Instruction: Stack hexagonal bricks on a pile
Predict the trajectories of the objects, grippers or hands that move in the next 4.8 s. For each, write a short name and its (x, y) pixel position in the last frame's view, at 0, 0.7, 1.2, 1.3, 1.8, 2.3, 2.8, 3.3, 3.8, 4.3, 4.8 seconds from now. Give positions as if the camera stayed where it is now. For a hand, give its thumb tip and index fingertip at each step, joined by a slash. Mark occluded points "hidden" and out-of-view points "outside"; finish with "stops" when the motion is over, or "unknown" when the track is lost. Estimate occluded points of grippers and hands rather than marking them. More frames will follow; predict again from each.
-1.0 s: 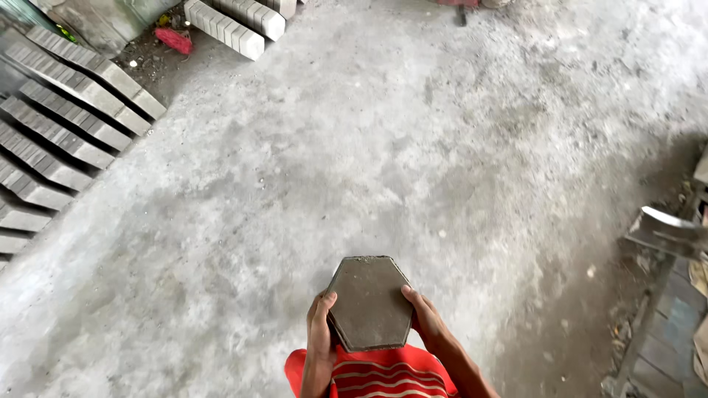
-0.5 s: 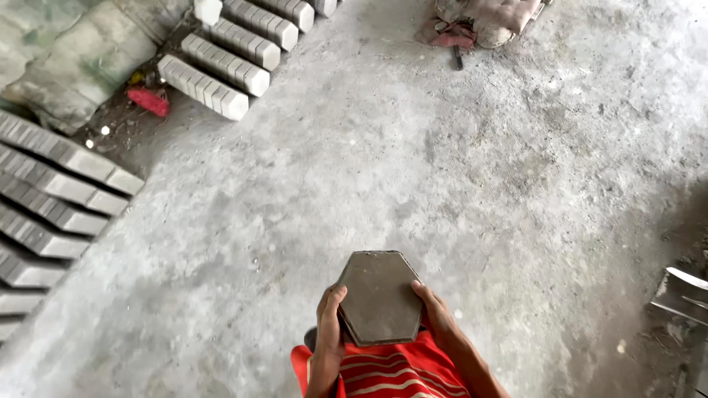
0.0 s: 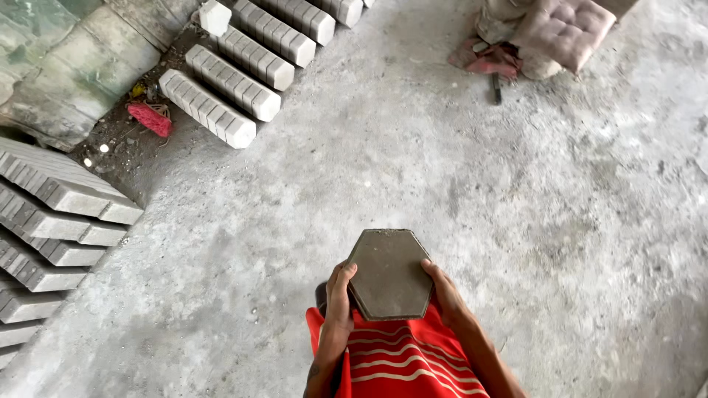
dark gray hexagonal concrete brick: (388, 274) (370, 24) outside outside outside (341, 4) (337, 29) (334, 25) (331, 27) stops
left hand: (353, 263)/(357, 269) (343, 5)/(347, 21) outside outside outside (324, 1)/(330, 17) (323, 39)/(333, 45) (321, 28)/(331, 34) (318, 31)/(329, 40) (323, 41)/(324, 47) (323, 37)/(323, 43)
right hand: (425, 259)/(410, 265) (394, 10)/(391, 34) outside outside outside outside/(352, 5) (338, 10)/(344, 26) (339, 11)/(343, 28) (338, 14)/(343, 29) (342, 18)/(342, 28) (342, 20)/(340, 25)

